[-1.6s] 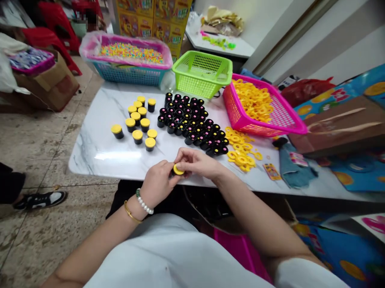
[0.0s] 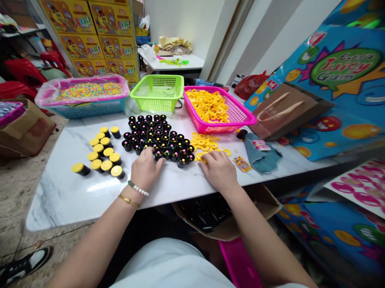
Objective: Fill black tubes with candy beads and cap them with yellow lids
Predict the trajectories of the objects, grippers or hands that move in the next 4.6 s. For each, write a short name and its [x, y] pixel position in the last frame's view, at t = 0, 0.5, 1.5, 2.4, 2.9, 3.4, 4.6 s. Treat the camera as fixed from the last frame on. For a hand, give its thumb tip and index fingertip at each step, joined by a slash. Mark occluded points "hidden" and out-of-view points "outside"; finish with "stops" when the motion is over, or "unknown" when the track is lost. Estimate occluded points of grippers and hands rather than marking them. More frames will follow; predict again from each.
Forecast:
black candy tube: [149, 152] [156, 166] [161, 175] [164, 182] stops
yellow plastic lid: [200, 158] [197, 164] [214, 163] [163, 181] stops
left hand: [162, 157]/[155, 152] [158, 173]/[154, 165] [159, 180]/[163, 172] [165, 185]/[166, 182] [164, 186]/[167, 183] [164, 187]/[167, 183] [165, 188]/[171, 180]
right hand: [201, 161]/[203, 159] [201, 171]/[197, 171] [211, 165]/[211, 161] [162, 178]/[162, 174] [162, 174]/[168, 178] stops

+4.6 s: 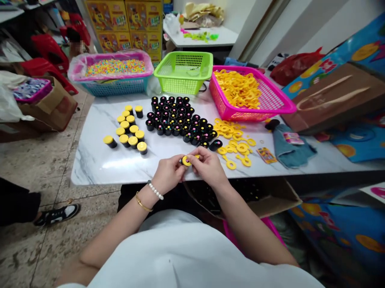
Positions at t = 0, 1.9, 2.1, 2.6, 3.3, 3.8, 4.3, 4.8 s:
black candy tube: [143, 151] [143, 151] [143, 151] [143, 151] [143, 151] [143, 151] [151, 147] [147, 142]
yellow plastic lid: [142, 146] [142, 146] [142, 146] [142, 146] [142, 146] [142, 146] [149, 142] [146, 137]
black candy tube: [182, 162] [178, 162] [175, 163] [166, 163] [168, 163] [168, 164] [140, 151] [139, 145]
yellow plastic lid: [187, 161] [183, 160] [181, 160] [171, 162] [168, 159] [169, 160] [138, 146] [137, 141]
left hand: [185, 166]/[191, 160] [183, 168]/[180, 162] [183, 165]/[181, 162] [172, 168]/[171, 167] [175, 167]/[172, 164] [170, 166]/[170, 162] [141, 155]/[139, 156] [168, 166]/[164, 165]

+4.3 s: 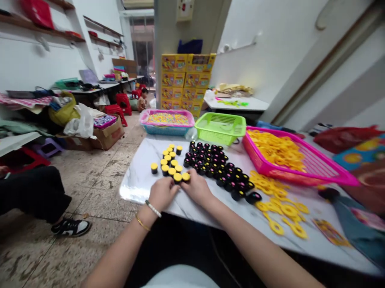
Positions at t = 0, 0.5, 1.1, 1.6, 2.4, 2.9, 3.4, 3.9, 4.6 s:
black candy tube: hidden [241, 193] [227, 199] [215, 204] [206, 205] [208, 206] [207, 199] [202, 205] [204, 206]
yellow plastic lid: hidden [278, 223] [266, 230] [261, 232] [211, 202] [212, 200] [211, 198] [208, 204] [210, 203]
left hand: [177, 186]/[174, 186] [202, 204]/[198, 202] [243, 198]/[244, 193] [218, 208]/[221, 198] [214, 210]/[208, 205] [213, 210]/[205, 205] [213, 197]/[211, 205] [211, 208]/[209, 203] [208, 208]/[212, 203]
right hand: [181, 182]/[185, 175] [265, 215]/[263, 214] [262, 229]/[265, 232] [255, 226]/[252, 225] [208, 193]/[210, 191] [210, 194]/[212, 200] [210, 193]/[212, 199] [218, 191]/[208, 198] [207, 204]/[211, 200]

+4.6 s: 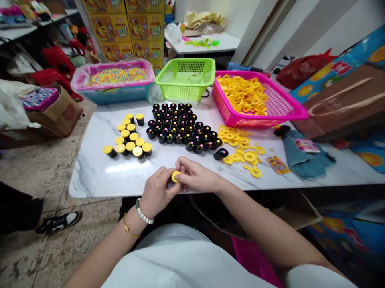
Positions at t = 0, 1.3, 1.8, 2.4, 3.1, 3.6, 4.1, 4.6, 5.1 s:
black candy tube: [172, 180] [146, 163] stops
yellow plastic lid: [176, 176] [144, 159] stops
black candy tube: [221, 154] [221, 154] [221, 154] [200, 165] [172, 179] [181, 182] stops
yellow plastic lid: [229, 160] [235, 161] [225, 176] [234, 165] [199, 177] [180, 183] stops
left hand: [175, 182]/[178, 176] [149, 166]/[138, 173] [210, 177]/[210, 163] [224, 157]/[224, 151] [173, 184]/[174, 171] [184, 186]/[181, 179] [186, 188]/[183, 181] [185, 186]/[183, 179] [184, 187]/[181, 182]
right hand: [173, 180]/[177, 174] [230, 162]/[230, 161] [216, 186]/[213, 179] [229, 167]/[226, 164] [202, 177]/[196, 175] [182, 181]/[177, 177] [178, 179]/[183, 177] [179, 178]/[185, 179] [179, 176]/[185, 179]

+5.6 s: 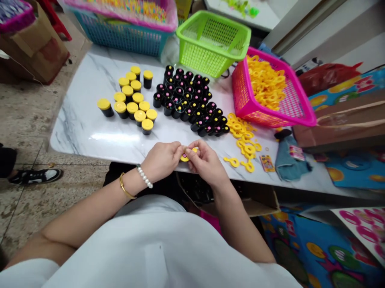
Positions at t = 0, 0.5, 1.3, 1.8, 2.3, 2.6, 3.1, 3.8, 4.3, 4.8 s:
black candy tube: [147, 130] [147, 130] [147, 130] [131, 122] [128, 121] stops
yellow plastic lid: [147, 124] [147, 124] [147, 124] [131, 117] [127, 115] stops
black candy tube: [180, 157] [180, 161] [153, 139] [142, 125] stops
yellow plastic lid: [185, 156] [184, 158] [154, 134] [142, 120] [139, 119] stops
black candy tube: hidden hidden hidden hidden [200, 124] [200, 124] [196, 128] [190, 154] [189, 159] [187, 160]
yellow plastic lid: hidden [236, 162] [236, 162] [236, 162] [222, 162] [214, 163] [203, 166] [196, 152] [193, 153] [191, 157]
black tube with yellow lid: [105, 107] [105, 107] [105, 107] [121, 106] stops
left hand: [183, 150]/[180, 159] [184, 164]/[185, 159] [133, 134]/[95, 103] [122, 113]/[116, 88] [133, 133]/[132, 117] [195, 140]/[193, 130] [195, 133]/[194, 125] [192, 158]/[193, 151] [191, 160]/[190, 157] [192, 162]/[192, 159]
right hand: [183, 151]/[189, 154] [188, 155]/[188, 156] [145, 144]/[153, 123] [131, 126]/[134, 115] [209, 152]/[210, 143] [218, 169]/[217, 160] [202, 165]/[200, 163] [197, 150]/[202, 151] [193, 146]/[200, 150] [194, 149]/[201, 153]

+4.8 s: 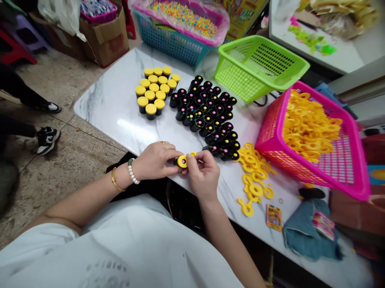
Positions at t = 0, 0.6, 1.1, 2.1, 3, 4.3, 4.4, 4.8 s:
black candy tube: [177, 162] [178, 163] [180, 166] [154, 123] stops
yellow plastic lid: [182, 162] [182, 160] [184, 163] [154, 117] stops
black candy tube: hidden hidden hidden hidden [190, 166] [190, 175] stops
yellow plastic lid: hidden hidden hidden [227, 178] [195, 165] [195, 172] stops
left hand: [181, 165]/[182, 163] [186, 167]/[187, 158] [184, 165]/[186, 163] [216, 157]/[210, 143] [196, 172]/[194, 164] [199, 169]/[196, 175] [199, 165]/[195, 174] [201, 164]/[195, 171]
right hand: [187, 154]/[193, 161] [188, 154]/[191, 159] [181, 156]/[188, 156] [223, 175]/[223, 176] [198, 158]/[195, 157] [198, 162]/[203, 173] stops

